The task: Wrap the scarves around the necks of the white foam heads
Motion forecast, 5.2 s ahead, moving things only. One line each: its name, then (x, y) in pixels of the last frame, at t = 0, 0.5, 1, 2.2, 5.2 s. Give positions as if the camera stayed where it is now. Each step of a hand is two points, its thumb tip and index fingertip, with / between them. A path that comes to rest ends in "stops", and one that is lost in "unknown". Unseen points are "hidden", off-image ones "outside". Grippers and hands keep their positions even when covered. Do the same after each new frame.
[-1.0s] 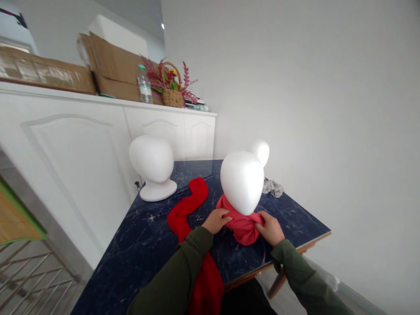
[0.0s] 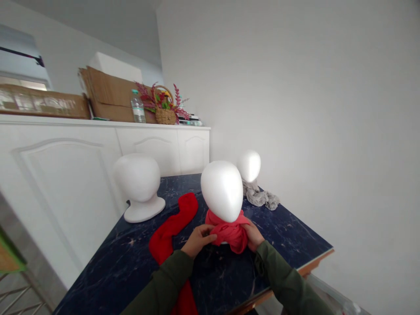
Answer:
white foam head: (246, 186) (262, 177) (264, 181) stops
coral pink scarf: (228, 233) (261, 207) (262, 210) (264, 214) (264, 214)
long red scarf: (161, 243) (161, 243) (161, 243) (193, 243) hidden
left hand: (217, 237)/(218, 231) (216, 238)/(217, 230) (217, 239)/(217, 231) (186, 228)/(187, 220) unknown

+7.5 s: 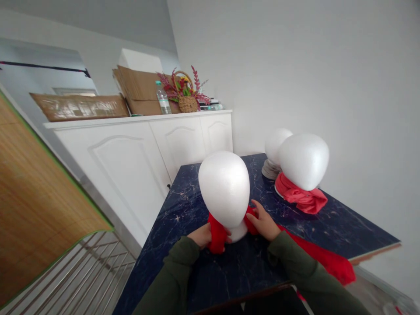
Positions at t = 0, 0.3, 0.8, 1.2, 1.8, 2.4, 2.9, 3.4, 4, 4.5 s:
white foam head: (224, 191) (224, 191) (224, 191) (224, 191) (224, 191) (224, 191) (256, 180) (333, 204) (353, 200) (354, 201)
long red scarf: (252, 221) (253, 226) (222, 236) (224, 232) (229, 238) (225, 235) (247, 235) (321, 262) (329, 254) (336, 256)
left hand: (227, 240)/(231, 235) (230, 234)/(233, 233) (234, 246)/(237, 232) (232, 242)/(235, 233) (199, 217)/(205, 208) (205, 214)/(206, 206) (228, 224)/(231, 215) (233, 230)/(234, 219) (222, 229)/(227, 216) (220, 229)/(227, 216)
right hand: (248, 213)/(249, 203) (255, 238)/(252, 230) (232, 251)/(224, 236) (229, 246)/(228, 236) (262, 224)/(258, 225) (245, 217)/(247, 218) (268, 215)/(267, 205) (354, 249)/(347, 239) (361, 244)/(358, 244) (345, 283)/(358, 269)

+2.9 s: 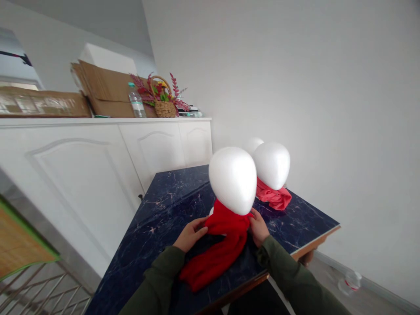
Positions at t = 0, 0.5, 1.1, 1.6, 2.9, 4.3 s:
white foam head: (232, 183) (293, 199) (307, 195) stops
long red scarf: (226, 238) (289, 252) (296, 243) (299, 241) (297, 236) (297, 236)
left hand: (207, 228)/(210, 220) (213, 234)/(214, 224) (202, 235)/(207, 222) (200, 235)/(206, 222) (207, 225)/(213, 215) (207, 225)/(212, 216)
right hand: (245, 215)/(244, 207) (310, 234)/(306, 227) (315, 230)/(314, 231) (305, 262)/(312, 248) (202, 221)/(199, 220) (203, 221)/(198, 220)

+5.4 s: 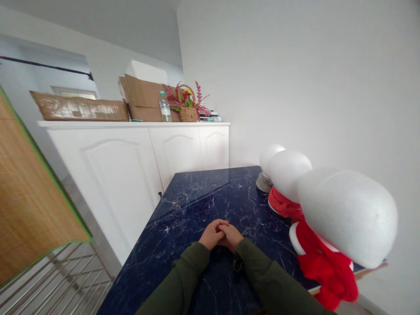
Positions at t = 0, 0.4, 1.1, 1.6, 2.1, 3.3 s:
white foam head: (345, 218) (345, 218) (333, 216) (326, 215) (264, 202) (229, 183)
long red scarf: (327, 267) (327, 267) (322, 270) (319, 273) (267, 272) (219, 253)
left hand: (224, 234)/(229, 226) (230, 235)/(232, 229) (230, 239)/(233, 234) (230, 239)/(233, 234) (227, 227)/(232, 225) (214, 221)/(210, 211)
right hand: (217, 226)/(214, 227) (289, 304)/(285, 304) unknown

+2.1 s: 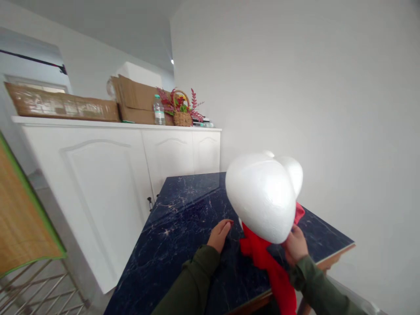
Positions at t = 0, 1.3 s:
white foam head: (261, 199) (226, 184)
long red scarf: (268, 260) (218, 252)
left hand: (230, 223)/(233, 223) (215, 220)/(210, 212)
right hand: (280, 223)/(285, 223) (244, 210)/(242, 207)

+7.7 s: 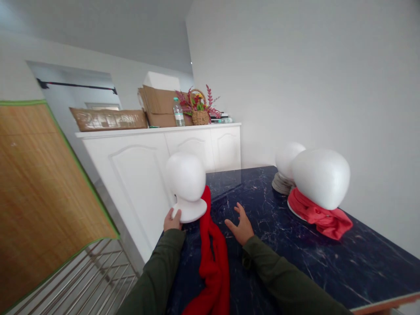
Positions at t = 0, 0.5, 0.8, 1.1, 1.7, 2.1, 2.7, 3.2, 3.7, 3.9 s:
white foam head: (320, 180) (320, 180) (320, 180) (320, 180) (320, 180) (320, 180) (313, 179) (319, 178) (268, 189) (256, 192)
coral pink scarf: (320, 216) (320, 216) (320, 216) (320, 216) (320, 216) (320, 216) (310, 210) (306, 210) (263, 226) (253, 224)
white foam head: (186, 183) (178, 179) (183, 178) stops
left hand: (180, 210)/(173, 208) (179, 204)/(169, 202) (184, 205)/(176, 201) (184, 204)/(176, 201) (186, 205)/(180, 201) (186, 204)/(179, 201) (190, 213)/(186, 205) (201, 218)/(200, 208) (257, 261)/(258, 232) (265, 268)/(259, 231)
right hand: (227, 221)/(238, 204) (226, 222)/(236, 205) (224, 224)/(233, 206) (223, 226)/(231, 208) (223, 225)/(230, 209) (238, 215)/(241, 206) (323, 210)/(339, 202) (322, 210)/(319, 212) (275, 222)/(277, 214) (264, 234)/(266, 221)

